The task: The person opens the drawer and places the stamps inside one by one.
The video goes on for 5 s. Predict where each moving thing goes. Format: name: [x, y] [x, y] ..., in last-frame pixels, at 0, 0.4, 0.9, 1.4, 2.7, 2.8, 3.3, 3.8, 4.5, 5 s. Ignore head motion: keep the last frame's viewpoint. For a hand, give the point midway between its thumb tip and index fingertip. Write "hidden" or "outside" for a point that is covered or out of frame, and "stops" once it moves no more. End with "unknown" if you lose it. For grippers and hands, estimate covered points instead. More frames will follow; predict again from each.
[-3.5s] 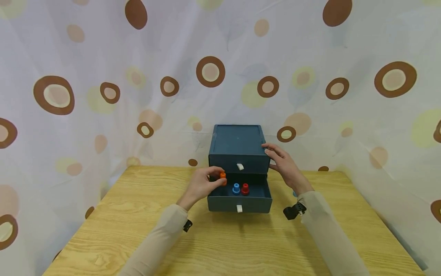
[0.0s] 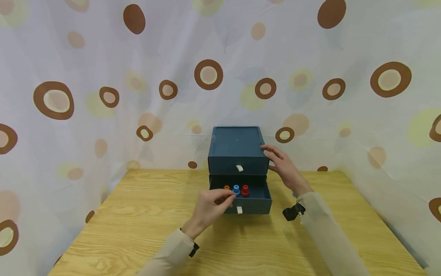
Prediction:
dark blue drawer with white tab: [240, 199] [240, 199] [239, 199] [239, 196] [238, 186] [238, 185] stops
left hand: [240, 196] [245, 203] [246, 210] [246, 205] [244, 188] [244, 187] [243, 184] [241, 185] [237, 182] [229, 173]
right hand: [267, 149] [267, 149] [266, 149] [267, 149] [267, 149] [267, 149] [266, 148] [266, 148] [269, 148] [270, 170]

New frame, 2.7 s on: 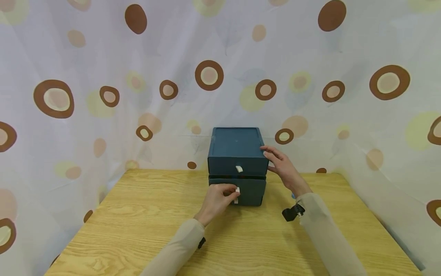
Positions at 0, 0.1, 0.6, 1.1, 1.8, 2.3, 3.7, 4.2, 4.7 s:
left hand: [244, 189] [244, 188] [243, 185] [241, 185] [237, 183] [229, 173] [219, 151] stops
right hand: [266, 150] [266, 150] [266, 149] [266, 149] [269, 149] [270, 171] [244, 201] [240, 201] [240, 201]

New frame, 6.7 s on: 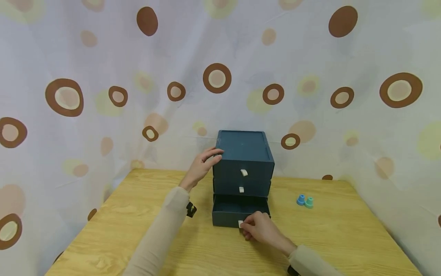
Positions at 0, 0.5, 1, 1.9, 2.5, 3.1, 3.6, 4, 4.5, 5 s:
right hand: [245, 225] [245, 228] [245, 232] [245, 236] [250, 217] [266, 196] [278, 188] [285, 185] [296, 183] [310, 184]

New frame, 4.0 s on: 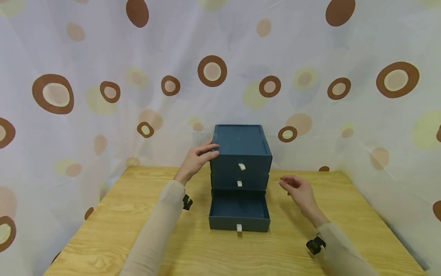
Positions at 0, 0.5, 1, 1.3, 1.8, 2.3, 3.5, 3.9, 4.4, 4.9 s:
mint green stamp: [307, 195] [307, 195] [307, 195] [307, 195] [307, 195] [306, 195] [303, 191] [291, 191] [273, 193] [263, 194]
right hand: [283, 178] [294, 176] [307, 177] [309, 180] [309, 184] [306, 188] [303, 186] [292, 185] [275, 189] [265, 189]

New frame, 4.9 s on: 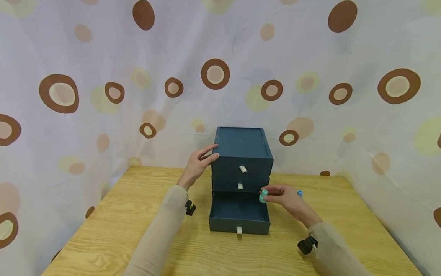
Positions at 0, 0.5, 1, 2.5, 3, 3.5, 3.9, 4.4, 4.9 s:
mint green stamp: [263, 196] [254, 198] [244, 201] [233, 202] [232, 203] [231, 207] stops
right hand: [265, 191] [256, 194] [246, 196] [235, 197] [236, 197] [237, 198] [246, 194] [257, 190] [269, 191]

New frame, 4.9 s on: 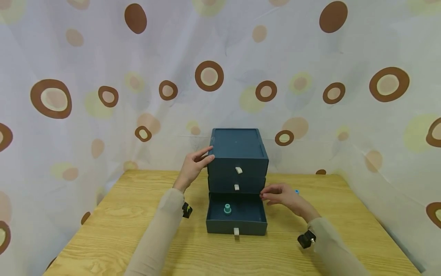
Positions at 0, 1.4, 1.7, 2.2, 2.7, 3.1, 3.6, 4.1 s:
blue stamp: [296, 192] [296, 192] [296, 192] [296, 192] [293, 196] [291, 197] [284, 197] [278, 192]
right hand: [265, 192] [296, 199] [300, 198] [299, 189] [293, 189] [292, 191] [286, 190] [280, 186]

